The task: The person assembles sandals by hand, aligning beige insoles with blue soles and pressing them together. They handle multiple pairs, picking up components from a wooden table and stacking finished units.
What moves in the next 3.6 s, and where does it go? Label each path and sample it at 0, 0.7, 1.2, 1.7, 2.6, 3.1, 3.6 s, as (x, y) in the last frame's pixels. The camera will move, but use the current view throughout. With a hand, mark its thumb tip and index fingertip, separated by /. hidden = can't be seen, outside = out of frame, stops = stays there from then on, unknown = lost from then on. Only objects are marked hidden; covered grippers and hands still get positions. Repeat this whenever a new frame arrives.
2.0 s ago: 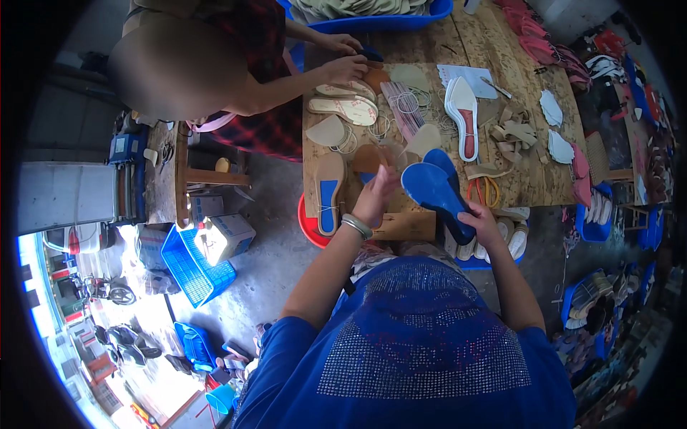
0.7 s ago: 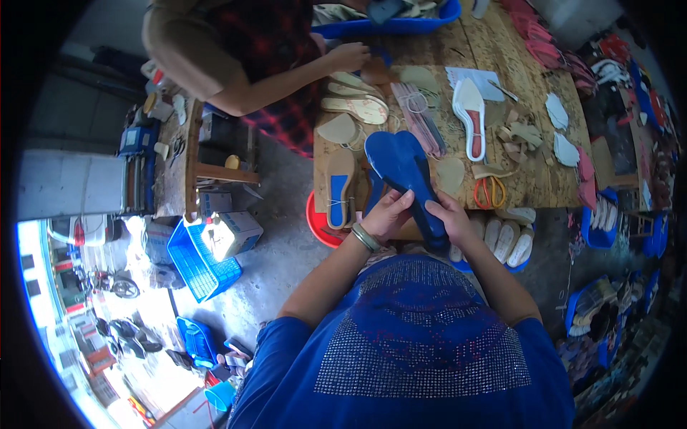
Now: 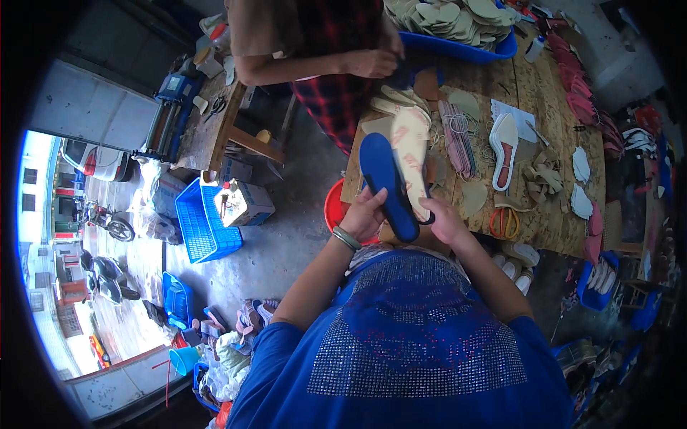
blue and beige insole with black edge: (386, 186) (385, 169) (376, 168) (371, 177) (372, 196) (368, 188) (362, 177)
blue and beige insole with black edge: (412, 161) (416, 166) (415, 164) (411, 176) (431, 177) (471, 173) (454, 176)
dark sandal upper piece: hidden hidden (377, 75) (377, 75) (373, 151) (379, 124) (401, 76)
left hand: (385, 190)/(390, 176) (397, 190)/(370, 157) (391, 192)/(361, 158) (372, 186)/(356, 164) (379, 164)/(372, 162) (375, 138)/(378, 143) (370, 188)/(350, 173)
right hand: (418, 202)/(411, 184) (425, 206)/(428, 174) (417, 202)/(429, 175) (414, 205)/(409, 192) (437, 200)/(435, 180) (459, 192)/(454, 179) (449, 197)/(447, 184)

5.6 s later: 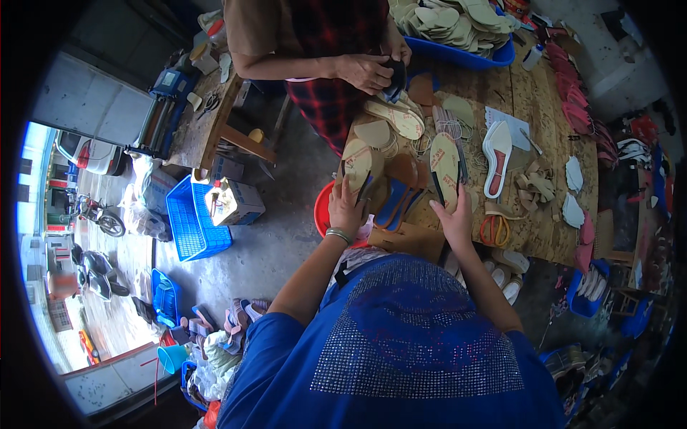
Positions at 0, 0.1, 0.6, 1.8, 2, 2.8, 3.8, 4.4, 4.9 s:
blue and beige insole with black edge: (355, 174) (360, 173) (371, 175) (352, 190) (352, 193) (355, 193) (360, 199) (351, 188) (345, 145)
blue and beige insole with black edge: (445, 172) (446, 172) (444, 175) (431, 174) (430, 172) (432, 172) (457, 157) stops
dark sandal upper piece: (394, 78) (394, 78) (394, 78) (394, 78) (394, 78) (366, 170) (366, 170) (352, 157) hidden
left hand: (362, 202)/(345, 175) (367, 202)/(350, 173) (383, 207)/(362, 174) (371, 212)/(348, 184) (368, 209)/(349, 184) (362, 187)/(346, 184) (357, 182)/(344, 179) (345, 168)/(348, 156) (342, 151)/(345, 149)
right hand: (433, 202)/(459, 182) (433, 203)/(459, 182) (429, 208)/(460, 187) (420, 206)/(442, 187) (419, 204)/(439, 184) (422, 202)/(447, 183) (371, 193)/(378, 195) (358, 193)/(360, 184) (366, 175)/(356, 153)

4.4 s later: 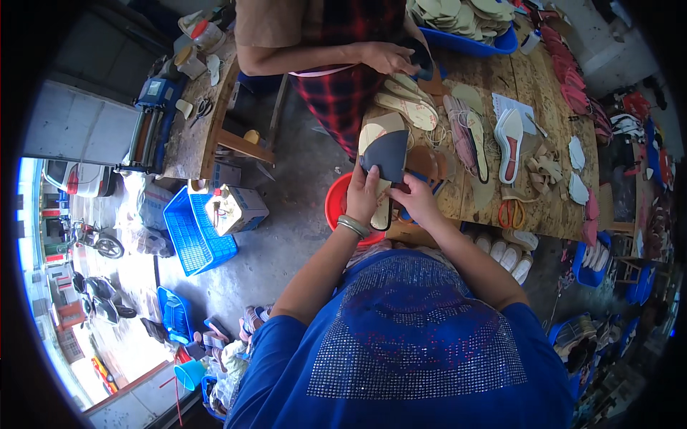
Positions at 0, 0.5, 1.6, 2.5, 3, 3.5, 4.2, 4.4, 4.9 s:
blue and beige insole with black edge: (380, 187) (381, 144) (391, 215) (389, 214) (388, 215) (394, 215) (389, 221) (397, 218) (391, 210)
left hand: (374, 167)/(374, 154) (378, 151)/(379, 148) (335, 183)/(365, 172) (335, 174)/(373, 158) (323, 174)/(366, 156) unknown
right hand: (388, 191)/(389, 181) (406, 174)/(398, 153) (427, 226)/(424, 191) (422, 224)/(421, 193) (421, 227)/(420, 193) (422, 232)/(422, 199) (419, 230)/(418, 202) (422, 218)/(418, 197) (397, 196)/(391, 191)

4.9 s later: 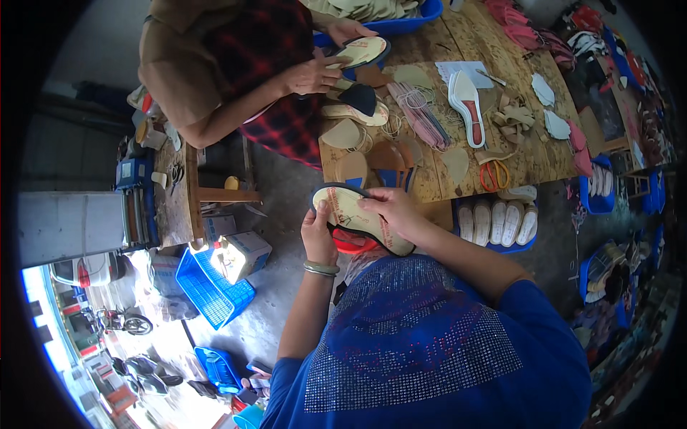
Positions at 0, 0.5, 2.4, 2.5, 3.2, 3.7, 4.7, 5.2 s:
blue and beige insole with black edge: (361, 219) (340, 221) (369, 217) (369, 217) (362, 215) (354, 223) (351, 228) (366, 220)
left hand: (322, 202)/(327, 197) (326, 213)/(340, 202) (355, 211)/(363, 207) (351, 210)/(359, 209) (349, 216)/(355, 209) (338, 223)/(342, 212) (344, 223)/(350, 212) (352, 214)/(357, 204)
right hand: (360, 204)/(355, 201) (398, 185)/(399, 183) (361, 173)/(352, 176) (360, 173)/(352, 177) (373, 195)/(365, 188) (367, 192)/(362, 191) (368, 217)/(362, 204) (370, 195)/(370, 176)

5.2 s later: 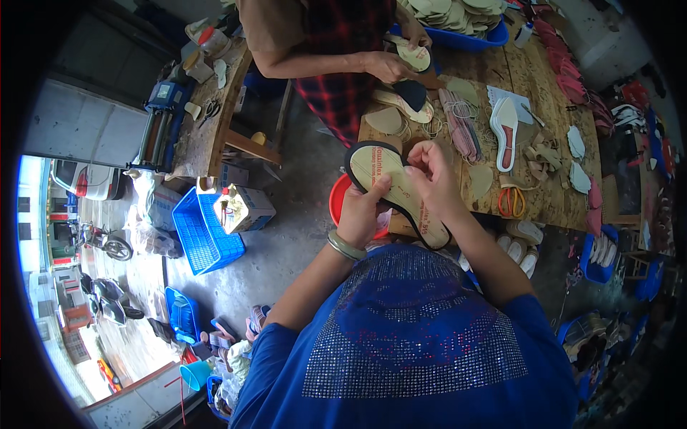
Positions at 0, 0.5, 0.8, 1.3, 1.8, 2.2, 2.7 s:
blue and beige insole with black edge: (395, 189) (406, 168) (396, 162) (393, 160) (357, 170) (340, 192) (360, 195)
left hand: (386, 178)/(391, 172) (370, 148)/(389, 148) (364, 142)/(392, 144) (362, 134)/(388, 138) (359, 172)/(370, 166) (349, 186)/(359, 195) (367, 194)/(375, 198)
right hand: (406, 167)/(412, 151) (411, 148)/(400, 144) (400, 147)/(392, 140) (397, 139)/(390, 136) (372, 152)/(368, 156) (421, 189)/(433, 186) (411, 192)/(435, 171)

